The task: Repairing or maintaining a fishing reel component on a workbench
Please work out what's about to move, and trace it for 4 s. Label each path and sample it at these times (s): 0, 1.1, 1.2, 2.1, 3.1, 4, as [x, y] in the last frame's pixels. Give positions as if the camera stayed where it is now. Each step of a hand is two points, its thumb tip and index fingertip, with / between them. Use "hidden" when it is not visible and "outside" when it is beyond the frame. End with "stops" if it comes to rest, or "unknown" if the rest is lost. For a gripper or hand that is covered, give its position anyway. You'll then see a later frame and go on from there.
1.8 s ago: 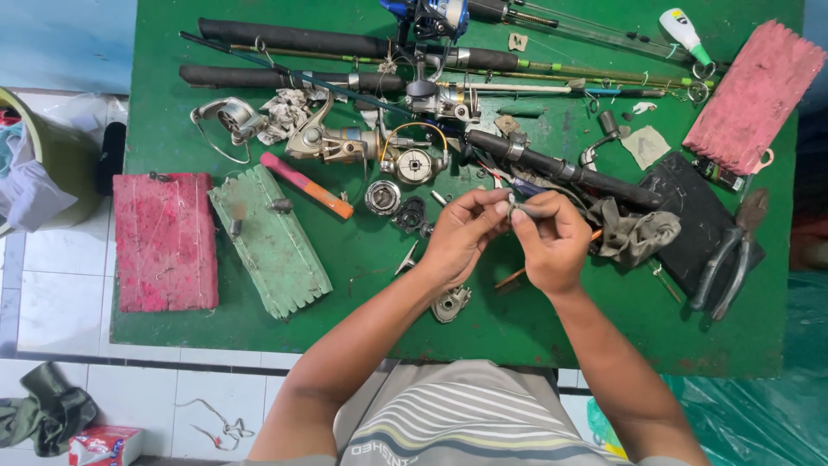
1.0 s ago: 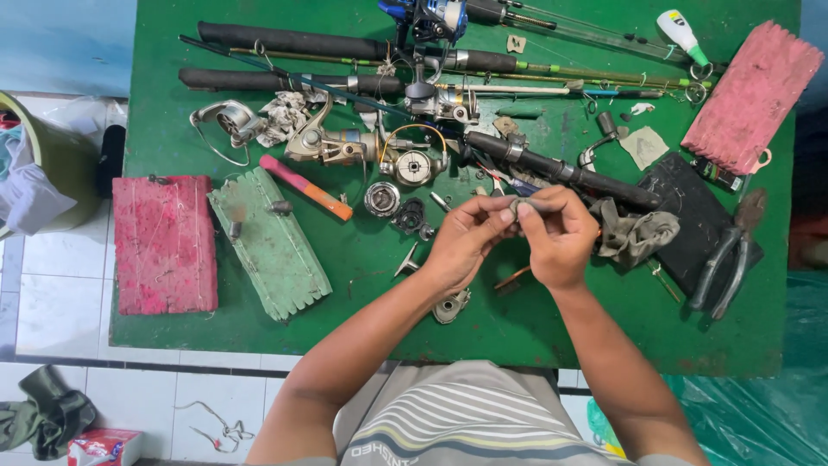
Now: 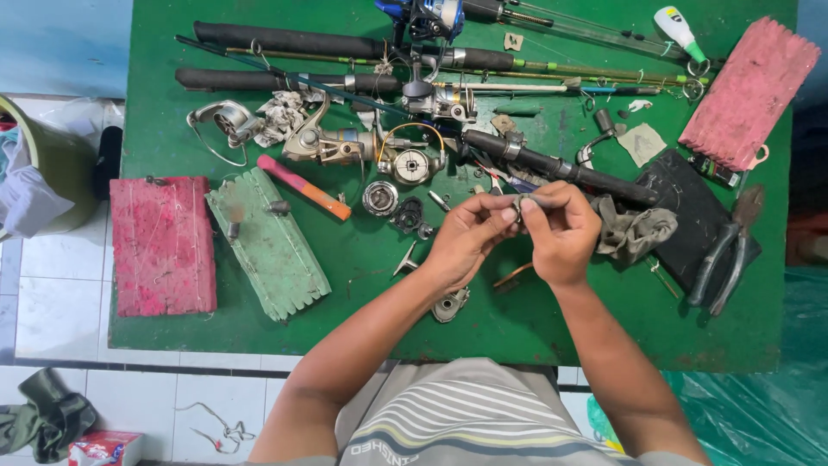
small metal reel part: [515, 210] [513, 201] [514, 201] [498, 192] [511, 199] [509, 198]
small grey sandpaper piece: [530, 202] [553, 191] [552, 191] [540, 194] [535, 196] [564, 182]
left hand: [512, 212]/[514, 198] [506, 208]/[506, 185] [506, 207]/[505, 183] [488, 195]/[496, 185] [501, 204]/[494, 183] [502, 202]/[496, 186]
right hand: [529, 198]/[536, 207] [552, 192]/[557, 193] [551, 195]/[555, 194] [539, 199]/[542, 196] [535, 201]/[539, 199] [560, 183]/[572, 186]

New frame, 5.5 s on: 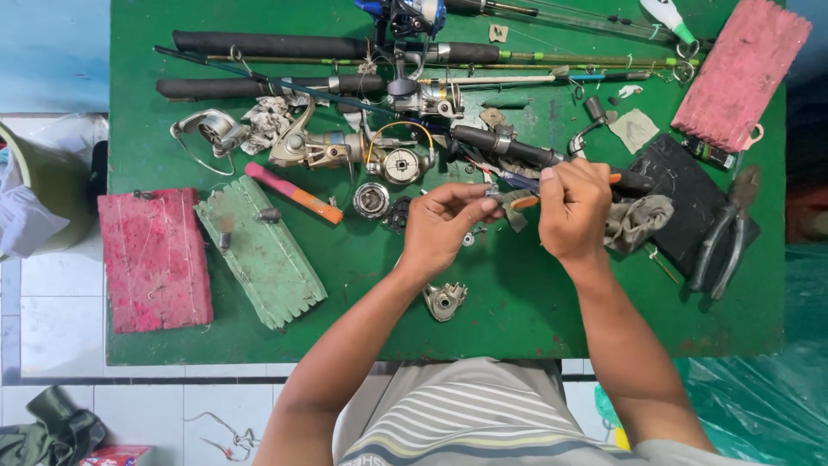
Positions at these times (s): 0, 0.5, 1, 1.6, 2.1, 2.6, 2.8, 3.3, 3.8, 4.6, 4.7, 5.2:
small metal reel part: [493, 195] [508, 213] [501, 207] [496, 208] [501, 208] [497, 198] [499, 214] [505, 211] [497, 200] [503, 197] [501, 198] [488, 203]
orange toothbrush: [564, 190] [554, 203] [586, 189] [574, 201] [576, 202] [577, 193] [576, 189] [557, 210] [579, 182] [548, 219] [545, 218] [550, 197]
left hand: [493, 203]/[490, 186] [504, 220]/[501, 219] [497, 210]/[494, 216] [494, 210]/[491, 216] [500, 213]/[498, 214] [489, 199]/[495, 202] [498, 212]/[501, 216] [497, 212]/[497, 218] [487, 205]/[488, 211] [500, 207]/[498, 192] [499, 206]/[496, 191] [493, 204]/[492, 193]
right hand: [547, 167]/[553, 206] [530, 185]/[539, 217] [573, 169]/[575, 198] [548, 181]/[556, 215] [557, 183]/[561, 216] [565, 170]/[563, 210] [551, 171]/[557, 204] [518, 200]/[540, 226] [604, 185]/[567, 189] [501, 202]/[514, 202] [499, 200]/[512, 202] [519, 191]/[525, 211]

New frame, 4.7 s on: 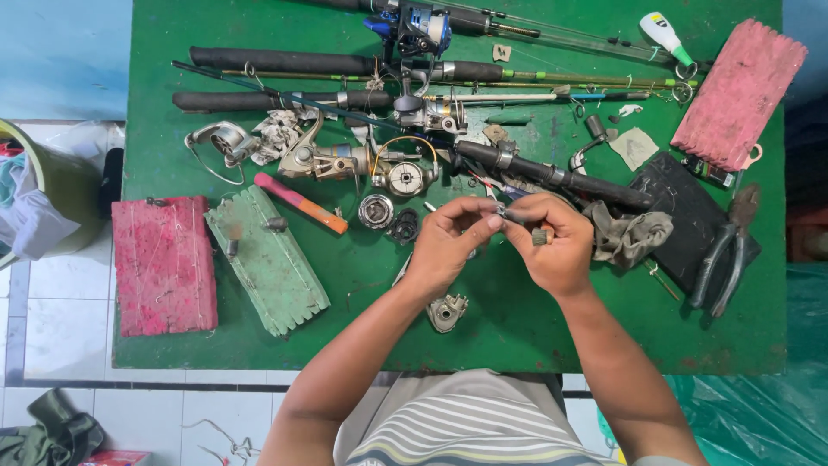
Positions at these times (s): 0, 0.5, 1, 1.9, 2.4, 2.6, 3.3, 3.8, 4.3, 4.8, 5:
small metal reel part: [502, 212] [489, 217] [488, 220] [513, 242] [509, 245] [506, 248] [511, 248] [500, 232] [495, 231] [497, 224] [497, 221]
orange toothbrush: [545, 233] [549, 213] [549, 215] [570, 215] [560, 217] [558, 219] [629, 189] [577, 215] [571, 215] [570, 222] [632, 204]
left hand: [500, 221]/[497, 205] [494, 218]/[493, 208] [500, 222]/[497, 210] [508, 245]/[512, 241] [506, 248]/[507, 244] [507, 249]/[506, 244] [502, 252]/[507, 245] [504, 236]/[506, 216] [498, 235]/[499, 220] [497, 244]/[504, 227] [494, 229]/[495, 213]
right hand: [500, 215]/[512, 216] [520, 206]/[525, 226] [511, 219]/[527, 228] [530, 208]/[556, 240] [517, 216]/[544, 243] [523, 217]/[548, 239] [595, 171]/[604, 209] [540, 192]/[550, 232] [535, 193]/[544, 229] [526, 203]/[537, 234] [597, 174]/[602, 213]

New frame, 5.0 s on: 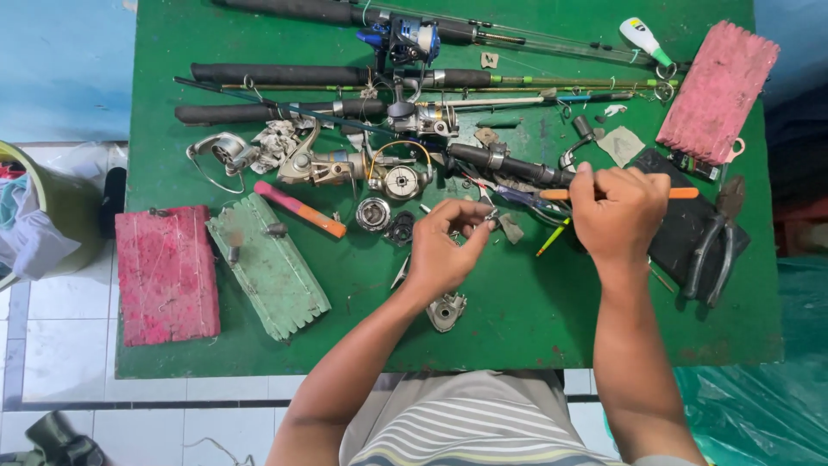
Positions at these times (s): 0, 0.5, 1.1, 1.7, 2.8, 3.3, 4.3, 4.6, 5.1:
small metal reel part: [490, 216] [488, 203] [501, 214] [498, 217] [501, 221] [509, 200] hidden hidden hidden
orange toothbrush: [618, 194] [530, 262] [525, 269] stops
grey cloth rag: [630, 224] [630, 224] [594, 220] [652, 227] [519, 222] [501, 209] stops
left hand: [487, 225]/[488, 209] [487, 212]/[481, 196] [497, 223]/[497, 210] [496, 223]/[497, 211] [500, 230]/[498, 212] [487, 220]/[478, 190] [488, 219]/[487, 209] stops
right hand: [584, 168]/[591, 205] [516, 240]/[545, 228] [581, 230]/[604, 214] [729, 230]/[713, 215] [511, 208]/[506, 194] [516, 198]/[517, 190] [499, 225]/[507, 222] [496, 214]/[501, 217] [499, 215]/[504, 218]

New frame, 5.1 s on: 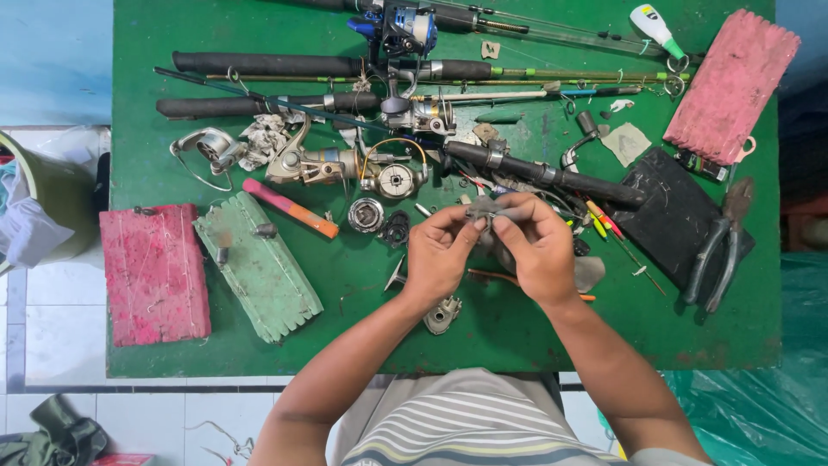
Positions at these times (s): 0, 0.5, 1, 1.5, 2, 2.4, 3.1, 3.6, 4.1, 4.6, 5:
small metal reel part: hidden hidden [533, 199] [492, 203] [492, 204] [502, 202] [505, 195] [507, 189] [495, 193] [504, 187] [524, 196]
grey cloth rag: [495, 223] [495, 222] [497, 222] [489, 204] [488, 204] [490, 205] [492, 204] [489, 205] [485, 202] [490, 207] [493, 215]
left hand: [484, 218]/[485, 210] [488, 222]/[486, 214] [460, 202]/[477, 197] [475, 209]/[477, 183] [478, 223]/[476, 189] [481, 221]/[480, 186] [478, 217]/[480, 185] [481, 215]/[482, 184] [474, 217]/[473, 186] stops
right hand: [497, 220]/[503, 223] [496, 217]/[499, 225] [537, 208]/[545, 208] [489, 212]/[487, 210] [490, 214]/[492, 205] [498, 204]/[520, 195] [495, 206]/[518, 194] [501, 198]/[523, 189] [492, 194]/[498, 198] [513, 190]/[515, 190] [542, 199]/[537, 192]

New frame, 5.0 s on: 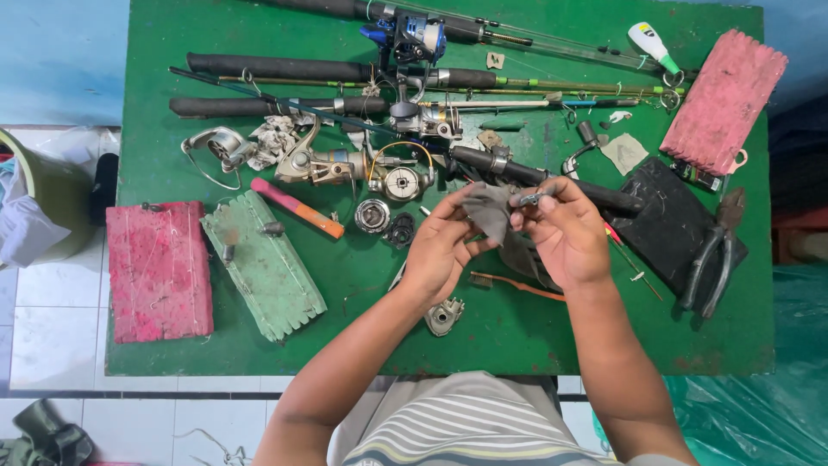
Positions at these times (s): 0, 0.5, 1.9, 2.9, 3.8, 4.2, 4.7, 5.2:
small metal reel part: [528, 199] [504, 206] hidden [487, 213] hidden hidden [500, 212] [496, 215]
grey cloth rag: [497, 217] [491, 228] [494, 226] [490, 228] [493, 235] [495, 237] [490, 216] [494, 211]
left hand: [473, 222]/[478, 186] [484, 224]/[490, 214] [481, 229]/[480, 217] [474, 220]/[483, 207] [481, 234]/[487, 218] [483, 234]/[485, 215] [449, 195]/[484, 189] [483, 214]/[485, 193]
right hand: [545, 202]/[540, 196] [516, 205]/[510, 198] [495, 227]/[506, 211] [501, 215]/[502, 207] [495, 225]/[496, 224] [494, 228]/[494, 229] [503, 215]/[509, 217] [508, 212]/[507, 213]

